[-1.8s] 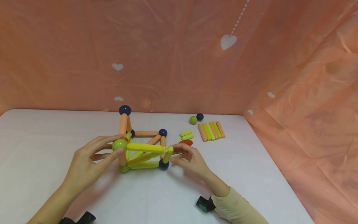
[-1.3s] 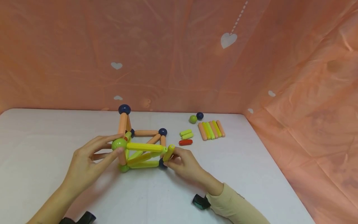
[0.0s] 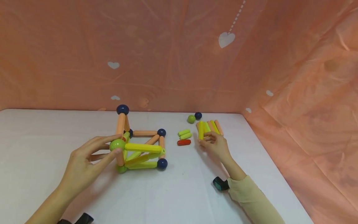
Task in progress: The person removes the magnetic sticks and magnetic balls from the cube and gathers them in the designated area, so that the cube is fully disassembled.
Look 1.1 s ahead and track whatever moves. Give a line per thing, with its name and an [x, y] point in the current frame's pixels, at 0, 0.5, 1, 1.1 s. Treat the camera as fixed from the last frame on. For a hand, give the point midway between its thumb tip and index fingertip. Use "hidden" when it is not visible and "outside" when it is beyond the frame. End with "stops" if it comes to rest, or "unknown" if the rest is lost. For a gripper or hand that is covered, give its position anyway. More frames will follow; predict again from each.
right hand: [199, 139] [198, 142] [193, 137] [188, 138]

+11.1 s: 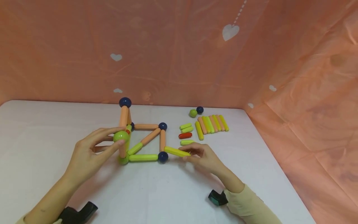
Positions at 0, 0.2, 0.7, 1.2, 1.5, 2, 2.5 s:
long yellow magnetic stick: hidden [189, 145] [210, 126] [228, 121] stops

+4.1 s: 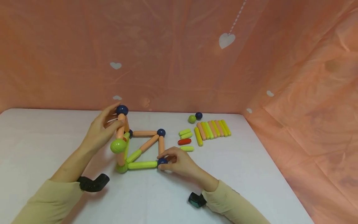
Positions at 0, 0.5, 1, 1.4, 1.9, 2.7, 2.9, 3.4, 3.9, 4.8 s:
magnetic stick-and-ball cube frame: [139, 147] [136, 148] [135, 147] [136, 145] [135, 147] [131, 150] [132, 149] [134, 156] [135, 159] [132, 159]
green magnetic ball: [118, 146] [113, 159] [112, 163] [122, 156] [143, 158] [153, 151] [156, 142] [162, 147] [164, 154] [178, 146]
long peach magnetic stick: [121, 159] [123, 167] [125, 168] [130, 165] [146, 166] [151, 162] [153, 157] [158, 161] [160, 166] [158, 164]
short red magnetic stick: hidden [119, 145] [116, 153] [123, 155] [131, 157] [139, 155] [142, 149] [148, 155] [149, 161] [145, 213]
left hand: [120, 111] [114, 119] [109, 114] [108, 112] [110, 123] [114, 134] [118, 141] [123, 152] [124, 154] [119, 152]
right hand: [156, 163] [160, 156] [160, 150] [160, 147] [158, 136] [149, 152] [151, 145] [156, 149] [158, 155] [165, 147]

